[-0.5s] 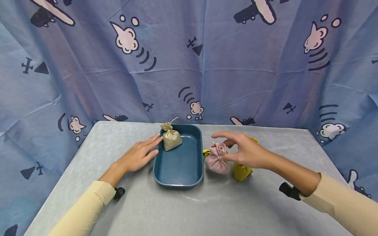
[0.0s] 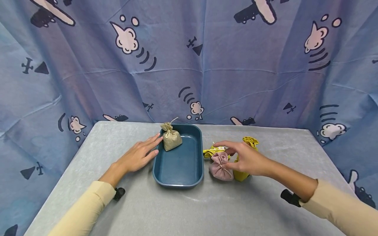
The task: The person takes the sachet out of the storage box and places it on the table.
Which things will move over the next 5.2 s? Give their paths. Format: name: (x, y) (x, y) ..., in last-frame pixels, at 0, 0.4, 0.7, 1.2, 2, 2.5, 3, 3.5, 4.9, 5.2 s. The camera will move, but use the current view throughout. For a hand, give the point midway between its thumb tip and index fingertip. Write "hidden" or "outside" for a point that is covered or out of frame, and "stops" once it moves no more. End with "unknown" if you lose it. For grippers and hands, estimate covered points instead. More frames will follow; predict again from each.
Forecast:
pink drawstring sachet: (221, 168) (221, 170) (221, 171) (217, 181) stops
right hand: (224, 156) (224, 158) (223, 160) (215, 150) (190, 134) (183, 132) (179, 130) (175, 128) (170, 127) (171, 129)

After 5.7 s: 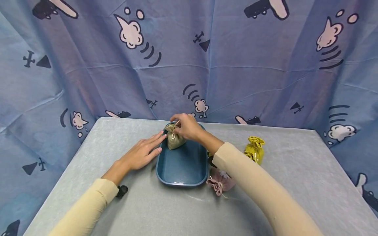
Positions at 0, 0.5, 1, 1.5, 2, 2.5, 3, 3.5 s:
beige drawstring sachet: (175, 137) (176, 134) (187, 129) (207, 126) (225, 130) (236, 132) (241, 135) hidden
right hand: (178, 126) (181, 121) (192, 115) (213, 112) (232, 116) (244, 120) (251, 121) unknown

